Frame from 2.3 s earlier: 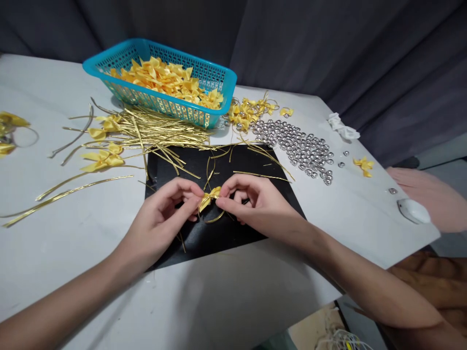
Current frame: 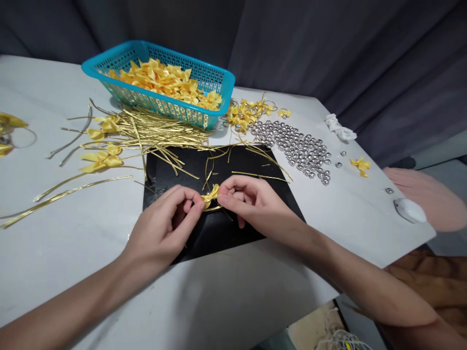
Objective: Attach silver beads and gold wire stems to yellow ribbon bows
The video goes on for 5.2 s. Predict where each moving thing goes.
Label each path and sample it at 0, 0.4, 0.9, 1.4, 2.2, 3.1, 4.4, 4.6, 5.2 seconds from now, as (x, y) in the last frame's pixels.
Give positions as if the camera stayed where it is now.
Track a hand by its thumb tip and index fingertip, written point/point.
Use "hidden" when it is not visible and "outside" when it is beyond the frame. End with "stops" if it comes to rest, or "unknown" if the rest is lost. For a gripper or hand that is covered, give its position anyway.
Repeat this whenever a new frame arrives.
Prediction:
yellow ribbon bow with gold wire: (210, 196) (212, 199) (211, 200) (212, 199) (207, 201) (202, 199) (199, 216) (210, 216) (211, 223)
pink thread snips: hidden hidden hidden hidden hidden hidden (286, 211) (286, 211) (266, 189)
left hand: (202, 203)/(200, 212) (202, 203)/(200, 215) (199, 202)/(198, 216) (204, 205)/(200, 208) (201, 206)/(198, 212) (196, 198)/(193, 208) (212, 212)/(212, 222) (213, 216)/(218, 219) (217, 226)/(221, 216)
right hand: (211, 201)/(219, 202) (215, 201)/(223, 202) (220, 199)/(229, 201) (211, 205)/(220, 204) (222, 198)/(228, 202) (222, 193)/(231, 194) (242, 177)/(241, 180) (241, 176)/(241, 180) (250, 191)/(265, 179)

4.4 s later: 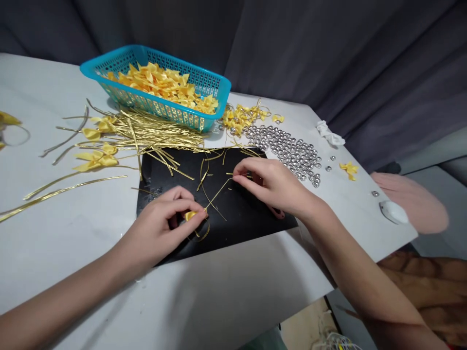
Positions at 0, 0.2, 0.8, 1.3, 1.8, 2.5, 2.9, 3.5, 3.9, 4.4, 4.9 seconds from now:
yellow ribbon bow with gold wire: (193, 216) (204, 216) (204, 222) (204, 222) (203, 220) (199, 218) stops
pink thread snips: (277, 211) (277, 211) (259, 190) (265, 187) (251, 196) (221, 215) (224, 217) (223, 218) (215, 215) (211, 216) (211, 217)
left hand: (206, 212)/(206, 221) (206, 215)/(211, 219) (210, 225)/(214, 216) (211, 225)/(216, 213) (210, 225)/(214, 210) stops
right hand: (236, 178)/(235, 181) (235, 177)/(235, 181) (244, 192)/(259, 181) (263, 190)/(266, 192) (230, 213)/(246, 238) (211, 216)/(227, 234) (218, 212)/(233, 234) (214, 212)/(229, 233) (207, 211)/(222, 232) (204, 215)/(218, 232) (202, 215)/(217, 233)

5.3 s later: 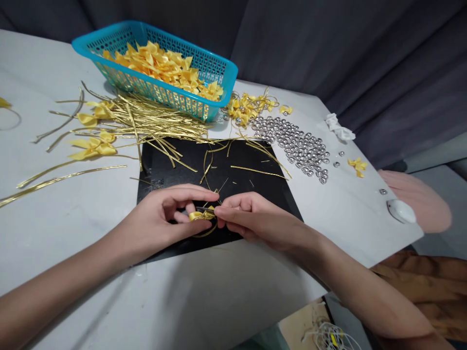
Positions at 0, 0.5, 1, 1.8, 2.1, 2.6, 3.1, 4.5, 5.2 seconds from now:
yellow ribbon bow with gold wire: (202, 215) (206, 211) (209, 199) (213, 199) (213, 208) (214, 202) (214, 208) stops
pink thread snips: (217, 212) (251, 187) (253, 186) (259, 185) stops
left hand: (214, 219)/(218, 203) (212, 218)/(214, 182) (212, 206)/(204, 196) (211, 207)/(204, 207) (210, 207)/(210, 210) (212, 203)/(205, 210) (209, 201)/(197, 216) (209, 203)/(201, 220) (208, 200)/(201, 215)
right hand: (207, 211)/(222, 227) (245, 191)/(255, 193) (206, 203)/(215, 203) (215, 211)/(220, 202) (214, 207)/(219, 213) (219, 199)/(222, 204) (225, 198)/(227, 208) (221, 204)/(226, 214) (225, 200)/(224, 209)

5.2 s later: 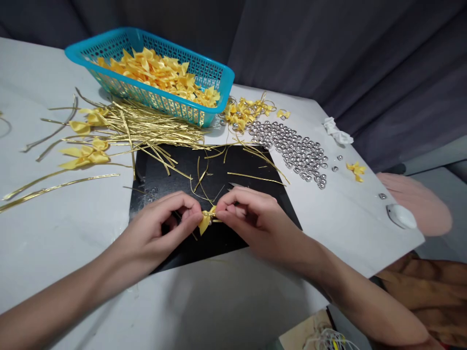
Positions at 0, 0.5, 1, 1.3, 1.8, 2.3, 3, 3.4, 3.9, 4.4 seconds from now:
yellow ribbon bow with gold wire: (207, 219) (206, 227) (208, 221) (211, 219) (208, 217) (215, 208) (205, 230) (230, 199) (245, 193) (244, 174)
left hand: (202, 210)/(195, 225) (203, 215)/(200, 229) (204, 213)/(201, 226) (202, 212)/(199, 223) (209, 230)/(206, 211) (204, 213)/(198, 221) (201, 212)/(200, 221) (204, 250)/(210, 254) (206, 220)/(219, 193) (273, 174)/(246, 176)
right hand: (219, 210)/(219, 220) (206, 223)/(220, 224) (212, 214)/(218, 219) (219, 201)/(220, 212) (219, 207)/(219, 206) (225, 195)/(227, 197) (198, 243)/(204, 224) (223, 201)/(231, 193) (243, 214)/(251, 169) (256, 179)/(254, 170)

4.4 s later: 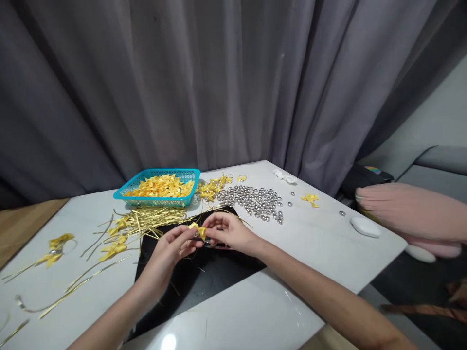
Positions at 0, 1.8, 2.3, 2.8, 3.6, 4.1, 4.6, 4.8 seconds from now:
yellow ribbon bow with gold wire: (198, 231) hidden (207, 189) stops

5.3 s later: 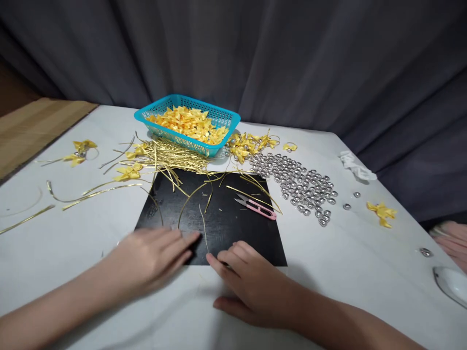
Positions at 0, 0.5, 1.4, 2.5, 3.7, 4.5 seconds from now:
thin gold wire piece: (204, 229) (202, 239) (203, 228) (202, 233) (196, 308) (196, 270)
left hand: (190, 249)/(196, 233) (198, 272)/(207, 265) (204, 260)/(201, 262) (168, 265)/(183, 272) outside (172, 273)/(170, 279)
right hand: (212, 306)/(206, 260) (223, 281)/(204, 268) (233, 245)/(223, 250) (208, 322)/(202, 280) (229, 317)/(220, 297) (218, 270)/(211, 274)

